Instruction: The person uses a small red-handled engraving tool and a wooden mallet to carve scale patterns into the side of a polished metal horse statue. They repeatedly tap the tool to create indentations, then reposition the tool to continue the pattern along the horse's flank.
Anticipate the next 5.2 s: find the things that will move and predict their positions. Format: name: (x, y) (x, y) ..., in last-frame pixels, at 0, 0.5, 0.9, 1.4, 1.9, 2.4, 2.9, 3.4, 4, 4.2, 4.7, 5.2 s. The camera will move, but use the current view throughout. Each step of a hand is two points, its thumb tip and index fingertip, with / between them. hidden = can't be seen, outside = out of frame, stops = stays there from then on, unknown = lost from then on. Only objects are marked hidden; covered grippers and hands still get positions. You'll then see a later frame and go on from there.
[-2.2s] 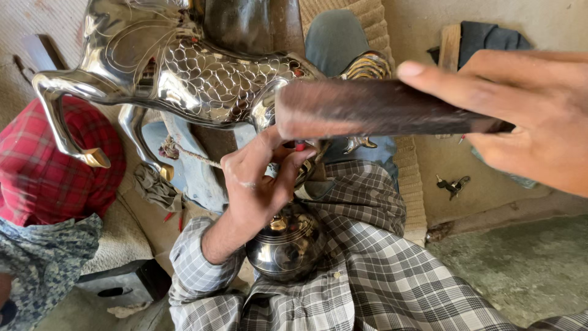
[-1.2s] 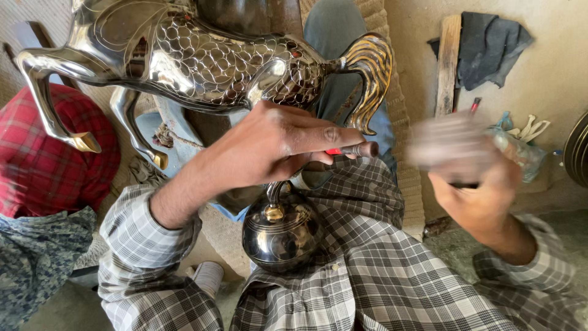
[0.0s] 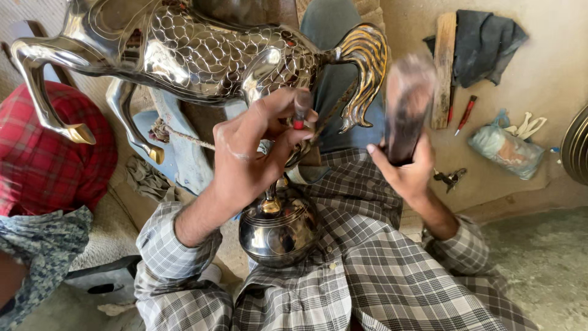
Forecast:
red-handled engraving tool: (299, 120) (304, 134) (285, 134) (284, 132) (283, 130) (294, 135) (317, 127) (345, 155) (344, 180) (345, 186) (335, 145) (334, 151)
dark wooden mallet: (407, 110) (405, 102) (462, 60) (362, 120) (380, 89) (377, 86) (408, 91) (508, 136) (487, 222) (484, 230) (448, 159) (421, 150)
left hand: (307, 128)/(301, 95) (300, 134)/(310, 110) (292, 135)/(281, 118) (282, 154)/(284, 147) (293, 134)/(271, 114) (299, 136)/(283, 115) (315, 131)/(324, 98) (313, 162)/(362, 136) (315, 171)/(366, 178) (320, 169)/(365, 187) (323, 153)/(353, 129) (314, 152)/(357, 132)
right hand: (374, 147)/(397, 132) (454, 128)/(464, 104) (467, 110)/(482, 39) (451, 118)/(401, 100) (448, 117)/(420, 64) (456, 116)/(432, 66) (453, 125)/(449, 67) (438, 157)/(486, 133) (433, 188)/(456, 179) (424, 184)/(457, 184) (431, 164)/(481, 148) (447, 160)/(457, 137)

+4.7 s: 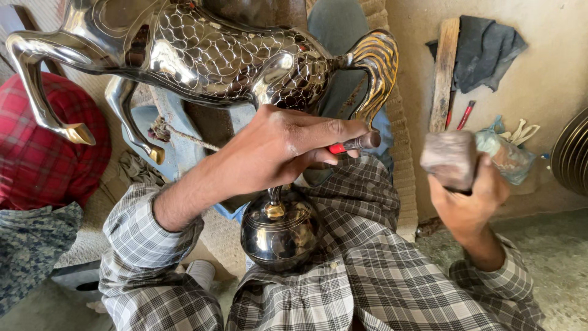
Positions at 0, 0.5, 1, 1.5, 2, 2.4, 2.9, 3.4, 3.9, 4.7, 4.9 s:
red-handled engraving tool: (344, 146) (343, 152) (343, 154) (351, 171) (365, 155) (275, 98) (274, 109) (284, 107) (295, 105) (324, 96) (335, 104)
dark wooden mallet: (450, 163) (425, 153) (516, 179) (461, 191) (456, 207) (433, 118) (498, 40) (351, 80) (380, 59) (416, 64) (494, 66)
left hand: (331, 154)/(364, 131) (320, 152)/(368, 134) (317, 158)/(361, 140) (322, 162)/(373, 162) (316, 142)/(366, 149) (287, 105)/(277, 75) (289, 118)/(258, 84) (278, 142)/(249, 114) (302, 112)/(295, 81) (313, 110)/(334, 64) (303, 115)/(349, 79)
right hand: (433, 168)/(485, 153) (449, 165)/(463, 142) (454, 171)/(496, 156) (423, 172)/(431, 168) (409, 180)/(461, 173) (380, 162)/(405, 139) (438, 108)/(472, 72) (471, 90)/(416, 60) (464, 78)/(422, 25) (447, 112)/(456, 38) (443, 118)/(478, 73)

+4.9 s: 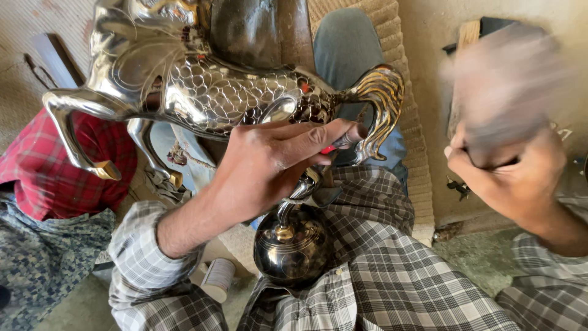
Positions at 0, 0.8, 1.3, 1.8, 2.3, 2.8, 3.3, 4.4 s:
red-handled engraving tool: (334, 145) (361, 189) (344, 148) (346, 149) (358, 168) (353, 185) (357, 171) (355, 164)
dark wooden mallet: (501, 99) (431, 201) (451, 157) (508, 165) (418, 165) (462, 235) (479, 184) (460, 162)
left hand: (304, 152)/(346, 124) (324, 168)/(367, 176) (336, 158)/(371, 119) (331, 159)/(372, 125) (331, 146)/(383, 154) (333, 166)/(380, 172) (342, 154)/(385, 161) (330, 147)/(378, 151)
right hand: (449, 147)/(483, 110) (415, 179)/(437, 179) (391, 169)/(424, 154) (422, 173)/(467, 173) (399, 178)/(425, 173) (397, 188)/(416, 178) (420, 178)/(483, 179) (396, 180)/(443, 159)

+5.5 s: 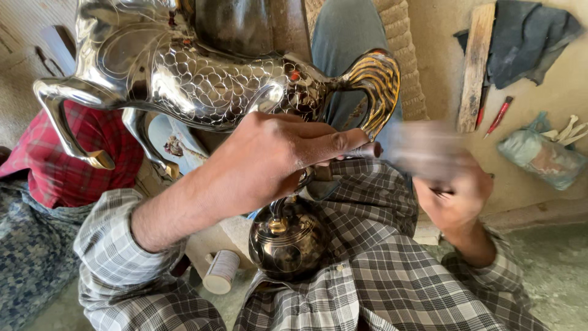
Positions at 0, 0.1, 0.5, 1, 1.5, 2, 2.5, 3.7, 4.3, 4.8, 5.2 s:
red-handled engraving tool: (349, 154) (345, 150) (306, 129) (301, 137) (339, 147) (350, 174) (355, 176) (354, 182) (354, 179) (335, 252) outside
dark wooden mallet: (427, 154) (445, 149) (414, 124) (392, 101) (428, 125) (495, 202) (514, 213) (429, 209) (426, 187) (504, 215) (482, 183)
left hand: (304, 156)/(361, 140) (309, 156)/(357, 131) (310, 132)/(314, 107) (307, 140)/(302, 112) (315, 159)/(349, 125) (314, 164)/(364, 164) (331, 166)/(378, 166) (324, 168)/(375, 172) (321, 165)/(375, 168) outside/(278, 329) outside
right hand: (418, 170)/(464, 152) (418, 171)/(475, 143) (423, 153)/(454, 117) (451, 128)/(453, 73) (432, 159)/(455, 129) (416, 184)/(432, 174) (419, 186)/(449, 183) (419, 195)/(442, 187) (424, 183)/(481, 179) (409, 182)/(473, 176) (387, 163)/(440, 145)

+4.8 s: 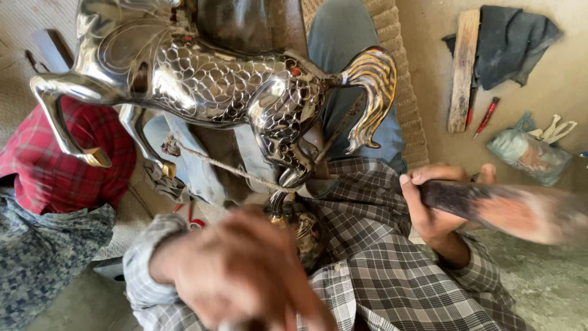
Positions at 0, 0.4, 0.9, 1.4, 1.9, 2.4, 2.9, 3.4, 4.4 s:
red-handled engraving tool: (339, 240) outside (335, 94) (295, 105) (309, 103) (322, 101) (359, 115) (355, 134) (318, 102)
dark wooden mallet: (501, 208) (478, 178) (493, 137) (517, 106) (406, 103) (432, 90) (439, 111) (491, 173) (406, 89)
left hand: (256, 318)/(286, 310) outside (326, 103)/(346, 63) (312, 105)/(288, 84) (307, 110)/(298, 98) (319, 103)/(329, 80) (337, 121)/(389, 104) (326, 131)/(395, 127) (310, 106)/(332, 79)
right hand: (407, 178)/(470, 170) (385, 161)/(437, 142) (402, 169)/(440, 153) (436, 147)/(507, 118) (479, 141)/(467, 119) (463, 126)/(500, 99) (430, 152)/(474, 123) (409, 167)/(489, 169) (438, 127)/(461, 92)

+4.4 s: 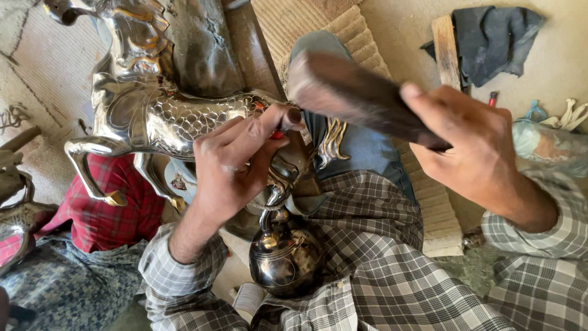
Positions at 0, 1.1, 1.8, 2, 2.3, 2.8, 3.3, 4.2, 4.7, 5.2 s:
red-handled engraving tool: (280, 131) hidden (296, 130) (305, 128) (325, 132) (311, 129) (310, 135) (287, 120) (280, 130) (228, 128)
dark wooden mallet: (367, 101) (334, 110) (371, 114) (371, 116) (426, 119) (401, 129) (459, 136) (423, 92) (384, 89) (398, 94)
left hand: (278, 135)/(284, 111) (263, 139)/(256, 127) (286, 129)/(307, 105) (286, 129)/(316, 111) (295, 139)/(333, 123) (302, 146)/(331, 115) (299, 147)/(325, 122) (282, 132)/(290, 92) (279, 134)/(283, 104) (238, 134)/(223, 122)
right hand: (410, 129)/(414, 96) (407, 95)/(351, 97) (415, 129)/(417, 107) (395, 132)/(405, 100) (390, 147)/(436, 105) (393, 163)/(422, 127) (410, 146)/(469, 123) (415, 135)/(449, 88) (413, 122)/(428, 80) (407, 133)/(431, 76)

